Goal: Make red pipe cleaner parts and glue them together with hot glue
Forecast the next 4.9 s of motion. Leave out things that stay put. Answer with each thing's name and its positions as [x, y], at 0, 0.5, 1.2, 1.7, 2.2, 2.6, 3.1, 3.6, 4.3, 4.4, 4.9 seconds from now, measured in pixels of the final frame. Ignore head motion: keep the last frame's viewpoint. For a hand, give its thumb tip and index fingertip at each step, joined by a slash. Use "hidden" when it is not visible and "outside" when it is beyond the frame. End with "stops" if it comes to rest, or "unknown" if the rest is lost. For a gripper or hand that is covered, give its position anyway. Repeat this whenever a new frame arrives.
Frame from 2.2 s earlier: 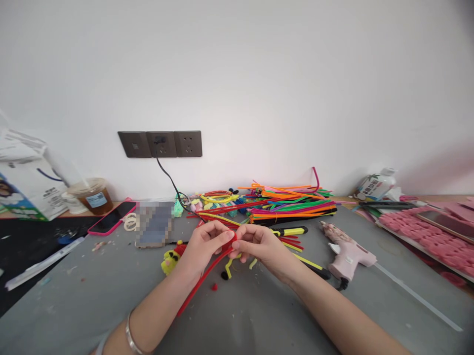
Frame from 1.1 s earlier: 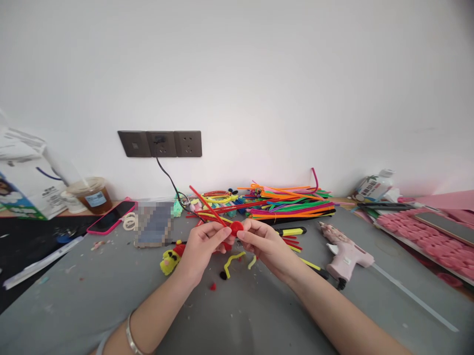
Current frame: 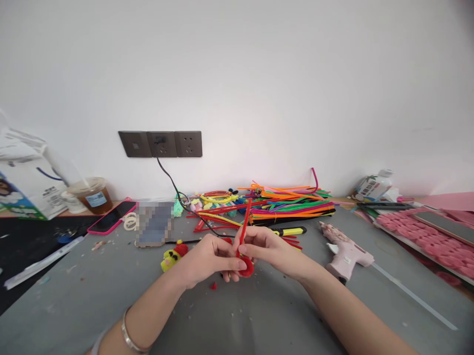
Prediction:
red pipe cleaner spiral with tail: [245, 264] [236, 253] [234, 257] [233, 252] [233, 248] [234, 239] [233, 238] [235, 231] [241, 270] [240, 267] [235, 271]
red pipe cleaner cylinder: hidden hidden hidden hidden hidden hidden hidden hidden [220, 243] [221, 244] [226, 231]
left hand: [251, 265]/[245, 273] [240, 250]/[234, 261] [238, 255]/[232, 263] [236, 248]/[228, 258] [237, 247]/[231, 254] [237, 241]/[236, 237] [236, 240]/[226, 232] [236, 233]/[235, 231] [225, 246]/[227, 238] [224, 249]/[228, 240] [230, 237]/[227, 227]
right hand: [237, 247]/[236, 255] [251, 220]/[244, 253] [237, 257]/[245, 262] [236, 246]/[241, 251] [233, 250]/[239, 252] [235, 239]/[240, 245] [236, 238]/[241, 241] [236, 230]/[243, 237] [240, 271]/[250, 274] [239, 269]/[249, 270] [256, 249]/[265, 257]

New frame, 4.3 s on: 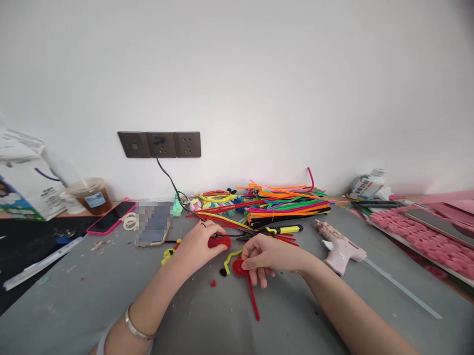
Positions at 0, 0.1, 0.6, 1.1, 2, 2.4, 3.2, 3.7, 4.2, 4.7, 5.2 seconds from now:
red pipe cleaner cylinder: [219, 242] [220, 242] [225, 230] [235, 238] [221, 226] [213, 229] [218, 227] [214, 223] stops
pink hot glue gun: [341, 248] [341, 248] [341, 248] [343, 248] [311, 197] [265, 188] [268, 198] [261, 213] [251, 222] [250, 224] [254, 221]
left hand: [224, 245]/[226, 236] [224, 248]/[227, 238] [229, 236]/[226, 226] [241, 245]/[238, 236] [220, 214]/[227, 222] [210, 207]/[223, 216] [222, 219]/[226, 221] [225, 227]/[222, 216] [220, 227]/[220, 214] [219, 227]/[222, 215] [217, 223]/[221, 210]
right hand: [239, 268]/[249, 271] [238, 266]/[247, 267] [254, 246]/[263, 254] [325, 256]/[321, 259] [307, 230]/[326, 224] [268, 205]/[266, 206] [272, 211]/[273, 224] [261, 223]/[261, 244] [254, 231]/[245, 246] [251, 233]/[246, 249] [252, 229]/[250, 244]

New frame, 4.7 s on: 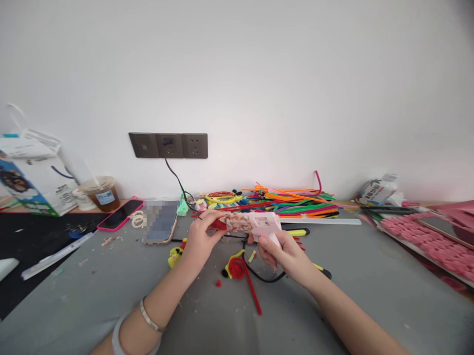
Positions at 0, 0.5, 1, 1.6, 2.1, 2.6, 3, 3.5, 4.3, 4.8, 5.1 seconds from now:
left hand: [225, 227]/[228, 216] [223, 223]/[228, 211] [223, 224]/[227, 212] [221, 222]/[226, 211] [220, 223]/[226, 210] [220, 223]/[226, 209] [217, 222]/[223, 208] stops
right hand: [258, 234]/[252, 250] [259, 230]/[256, 246] [257, 236]/[260, 252] [258, 234]/[268, 254] [259, 233]/[272, 255] [256, 240]/[270, 259] [257, 238]/[273, 259] [259, 235]/[270, 252] [259, 237]/[268, 254] [258, 238]/[272, 256] [259, 235]/[266, 250]

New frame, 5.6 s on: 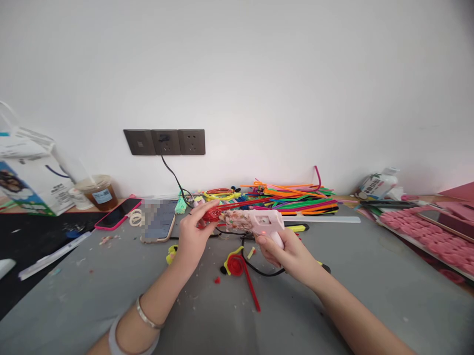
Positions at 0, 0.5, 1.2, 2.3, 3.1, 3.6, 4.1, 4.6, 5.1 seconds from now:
red pipe cleaner spiral with tail: [236, 265] [236, 265] [236, 265] [236, 265] [245, 254] [258, 219] [252, 224] [252, 223] [244, 228]
red pipe cleaner cylinder: [211, 215] [210, 215] [210, 214] [224, 215] [228, 227] [223, 241] [224, 240] [224, 240] [217, 226]
pink hot glue gun: [261, 222] [261, 222] [324, 211] [368, 261] stops
left hand: [214, 218]/[218, 202] [215, 218]/[217, 202] [220, 215]/[207, 211] [228, 223]/[226, 210] [233, 232]/[232, 223] [225, 249]/[226, 240] [227, 253]/[228, 241] [229, 253]/[228, 244] [237, 230]/[228, 235]
right hand: [257, 235]/[274, 254] [256, 234]/[273, 254] [317, 219]/[313, 236] [343, 262]/[374, 300] [240, 261]/[249, 264] [254, 217]/[259, 225] [248, 222]/[254, 233] [248, 220]/[252, 231] [240, 226]/[243, 239]

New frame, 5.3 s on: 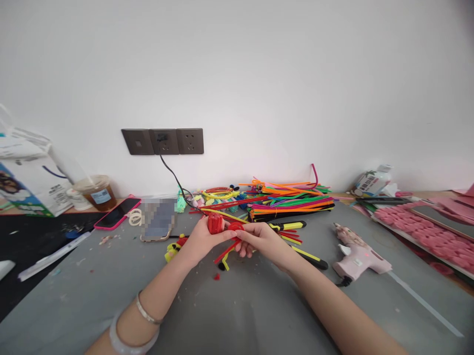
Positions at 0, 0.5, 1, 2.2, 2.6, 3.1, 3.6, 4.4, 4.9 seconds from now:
red pipe cleaner spiral with tail: [236, 230] [236, 236] [232, 237] [227, 224] [231, 225] [233, 227] [249, 209] [235, 221] [232, 228]
red pipe cleaner cylinder: [216, 225] [216, 226] [213, 227] [202, 217] [206, 220] [209, 222] [199, 214] [201, 217] [205, 218]
left hand: [238, 231]/[226, 232] [240, 236]/[222, 236] [236, 237]/[219, 235] [230, 219]/[213, 225] [235, 222]/[216, 227] [235, 225]/[217, 231] [225, 216]/[212, 221] [231, 217]/[213, 224] [233, 221]/[216, 227]
right hand: [232, 230]/[234, 244] [234, 225]/[240, 235] [242, 218]/[249, 227] [234, 234]/[229, 221] [236, 227]/[237, 230] [234, 229]/[239, 232] [253, 210]/[256, 212] [238, 221]/[242, 226] [232, 231]/[238, 235]

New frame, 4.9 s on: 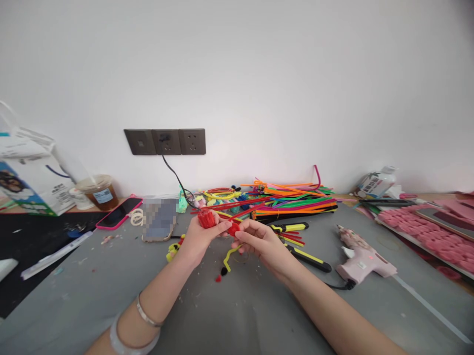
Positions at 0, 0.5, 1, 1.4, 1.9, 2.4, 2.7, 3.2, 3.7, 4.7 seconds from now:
red pipe cleaner spiral with tail: [234, 229] [234, 235] [238, 244] [231, 233] [232, 233] [235, 232] [235, 232] [243, 224] [242, 222] [235, 232]
red pipe cleaner cylinder: [207, 219] [212, 222] [216, 228] [206, 219] [207, 221] [209, 221] [209, 222] [217, 223] [221, 222] [224, 227]
left hand: [235, 222]/[218, 227] [235, 230]/[219, 232] [238, 240]/[225, 238] [230, 226]/[214, 229] [231, 228]/[215, 230] [233, 228]/[215, 231] [233, 228]/[215, 232] [231, 225]/[222, 227] [225, 227]/[229, 218] [224, 227]/[233, 219]
right hand: [234, 232]/[240, 236] [233, 236]/[241, 240] [244, 223]/[239, 230] [244, 225]/[238, 226] [235, 238]/[238, 238] [233, 238]/[239, 240] [236, 235]/[242, 239] [244, 226]/[252, 234] [245, 226]/[255, 237] [236, 236]/[244, 244]

